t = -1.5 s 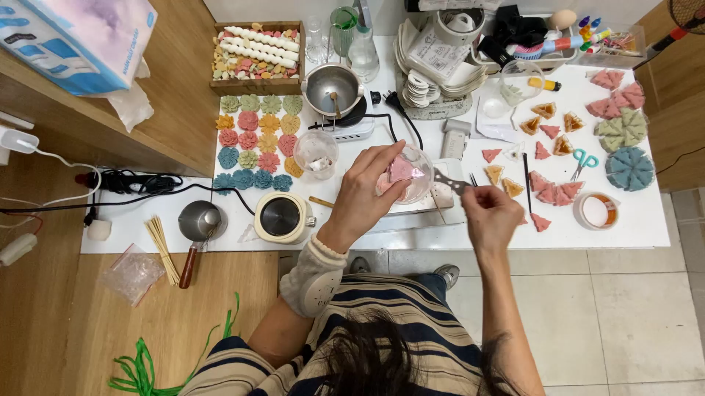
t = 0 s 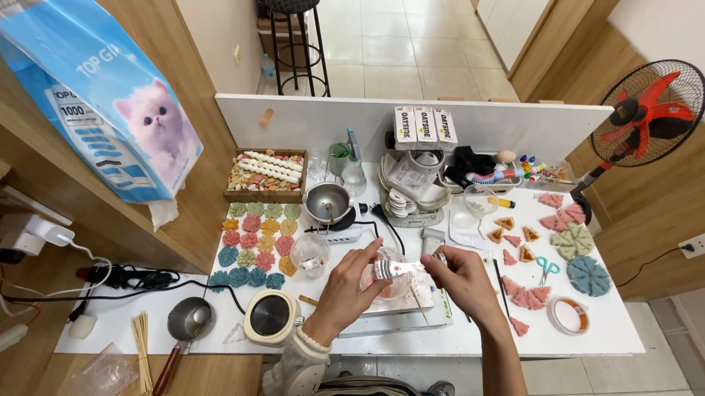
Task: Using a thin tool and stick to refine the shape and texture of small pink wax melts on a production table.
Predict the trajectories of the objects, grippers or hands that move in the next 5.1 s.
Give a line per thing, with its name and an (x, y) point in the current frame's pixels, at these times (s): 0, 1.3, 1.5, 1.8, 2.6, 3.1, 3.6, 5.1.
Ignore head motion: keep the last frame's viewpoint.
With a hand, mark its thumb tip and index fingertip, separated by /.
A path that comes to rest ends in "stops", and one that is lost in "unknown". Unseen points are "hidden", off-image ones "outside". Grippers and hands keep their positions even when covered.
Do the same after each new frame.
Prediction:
pink triangular wax melt: (380, 271) (384, 274) (387, 273) (389, 277) (386, 264) (366, 260) (386, 270) (384, 266)
flat metal scraper tool: (405, 267) (407, 262) (414, 262) (411, 262) (459, 253) (421, 296) hidden hidden
small clear plastic triangle mold: hidden hidden hidden hidden (385, 264) (365, 260) (383, 269) (379, 262)
left hand: (387, 283)/(381, 241) (389, 286)/(378, 239) (391, 287)/(379, 239) (391, 288)/(379, 241) (389, 280)/(378, 242) (350, 259)/(370, 261) (375, 261)/(391, 255) (380, 268)/(377, 248)
right hand: (424, 259)/(442, 279) (421, 256)/(432, 273) (437, 249)/(438, 269) (427, 257)/(449, 277) (474, 254)/(468, 270) (430, 300)/(441, 317) (400, 266)/(397, 259) (390, 272)/(395, 266)

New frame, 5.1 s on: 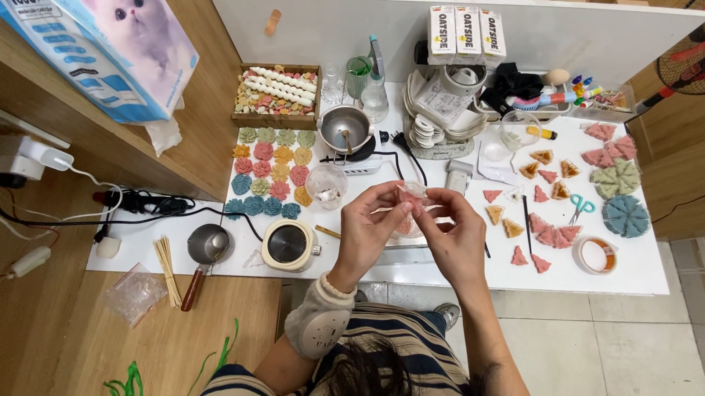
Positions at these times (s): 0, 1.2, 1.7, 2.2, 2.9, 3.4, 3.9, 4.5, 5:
pink triangular wax melt: (410, 202) (420, 203) (423, 206) (429, 214) (434, 220) (430, 220) (406, 206) (406, 212) (402, 214)
flat metal scraper tool: hidden hidden (448, 243) (448, 243) (448, 243) (448, 243) (462, 241) (454, 211) (441, 208)
small clear plastic triangle mold: (405, 198) (392, 195) (323, 202) (314, 300) (347, 256) stops
left hand: (406, 205)/(403, 182) (395, 199)/(396, 185) (332, 206)/(329, 192) (315, 310)/(312, 309) (351, 278)/(332, 271) (454, 239)/(426, 199) (410, 222)/(403, 182) (402, 227)/(419, 197) (403, 219)/(418, 202)
right hand: (417, 209)/(422, 202) (431, 205)/(435, 204) (435, 206)/(439, 204) (440, 211)/(443, 208) (449, 218)/(447, 218) (446, 216)/(434, 217) (449, 238)/(472, 236) (485, 221)/(489, 210) (471, 214)/(474, 208)

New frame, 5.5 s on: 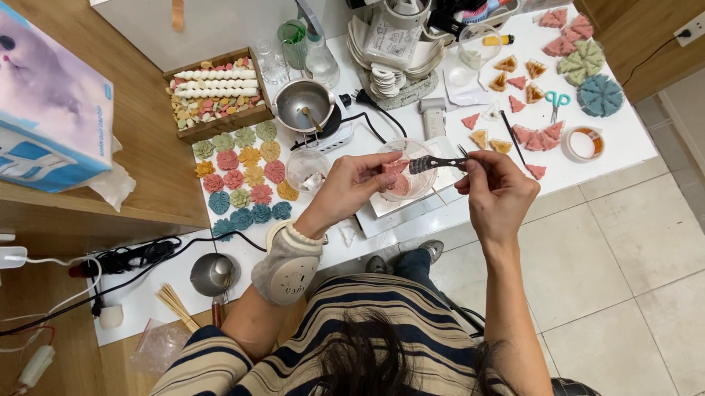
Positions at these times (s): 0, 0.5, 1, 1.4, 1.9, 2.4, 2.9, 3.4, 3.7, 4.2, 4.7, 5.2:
pink triangular wax melt: (395, 168) (397, 173) (393, 167) (393, 167) (397, 163) (397, 168) (396, 166) (397, 163) (401, 168) (396, 158) (404, 145) (400, 162)
left hand: (396, 177)/(400, 154) (393, 178)/(400, 164) (391, 171)/(398, 158) (390, 171)/(397, 158) (394, 167)/(400, 155) (398, 170)/(403, 155) (394, 167)/(399, 157) (393, 163)/(397, 153) (393, 162)/(395, 153) (403, 161)/(403, 141) (405, 166)/(412, 138) (386, 168)/(396, 150)

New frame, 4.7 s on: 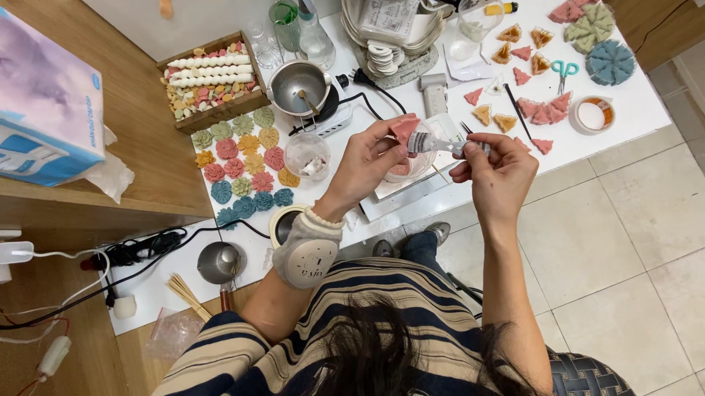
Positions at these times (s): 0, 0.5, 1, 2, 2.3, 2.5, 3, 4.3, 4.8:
pink triangular wax melt: (404, 129) (400, 146) (393, 144) (402, 150) stops
left hand: (406, 150)/(412, 121) (386, 153)/(396, 134) (389, 157)/(396, 128) (401, 161)/(407, 132) (402, 160)/(405, 136) (402, 163)/(404, 142) (399, 162)/(402, 147) (395, 160)/(398, 143) (395, 157)/(398, 140)
right hand: (471, 143)/(468, 138) (484, 137)/(484, 132) (477, 131)/(473, 117) (473, 136)/(472, 131) (459, 144)/(455, 139) (458, 140)/(452, 135) (461, 141)/(457, 137) (468, 136)/(461, 130) (464, 133)/(459, 128)

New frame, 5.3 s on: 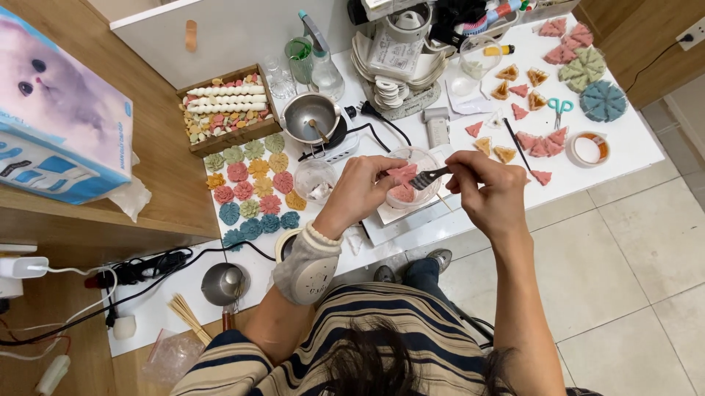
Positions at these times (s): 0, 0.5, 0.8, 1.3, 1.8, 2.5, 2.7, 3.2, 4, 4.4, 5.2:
pink triangular wax melt: (403, 174) (405, 171) (403, 173) (405, 174) (406, 175) (406, 169) (403, 162) stops
flat metal scraper tool: (438, 173) (438, 174) (441, 167) (444, 161) (441, 168) (455, 154) (450, 171) (435, 172) (443, 172) (451, 171) (445, 172)
left hand: (408, 176)/(407, 163) (404, 175)/(405, 159) (399, 176)/(404, 160) (401, 174)/(406, 161) (404, 177)/(411, 162) (401, 173)/(405, 151) (399, 166)/(402, 150) (401, 167)/(391, 165) (396, 168)/(396, 150) (396, 167)/(398, 141) (397, 164)/(402, 153)
right hand: (458, 161)/(453, 159) (457, 164)/(452, 162) (465, 158)/(457, 153) (469, 151)/(460, 147) (461, 154)/(455, 151) (475, 147)/(470, 142) (471, 161)/(469, 155) (455, 168)/(452, 163) (467, 172)/(465, 165) (473, 173)/(470, 168) (475, 171)/(470, 167)

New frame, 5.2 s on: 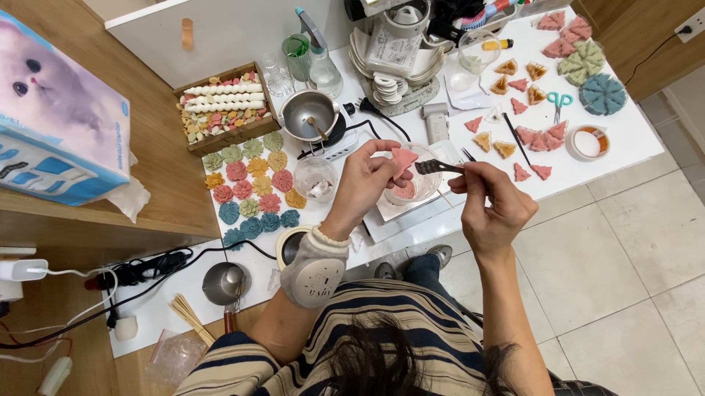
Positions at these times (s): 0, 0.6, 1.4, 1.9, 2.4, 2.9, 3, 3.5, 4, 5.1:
flat metal scraper tool: (445, 167) (438, 169) (436, 171) (460, 161) (456, 170) (446, 169) (449, 167) (456, 163) (447, 166) (453, 160)
left hand: (396, 160)/(401, 149) (398, 160)/(399, 149) (400, 158)/(403, 154) (406, 168)/(416, 142) (407, 168)/(410, 157) (409, 174)/(411, 146) (413, 173)/(410, 146) (412, 171)/(405, 144) (403, 169)/(399, 142) (398, 169)/(395, 139)
right hand: (475, 166)/(470, 162) (467, 166)/(461, 162) (463, 168)/(457, 165) (490, 161)/(487, 155) (479, 167)/(475, 161) (469, 161)/(466, 156) (472, 160)/(470, 156) (477, 159)/(475, 153) (472, 161)/(469, 155) (473, 160)/(470, 155)

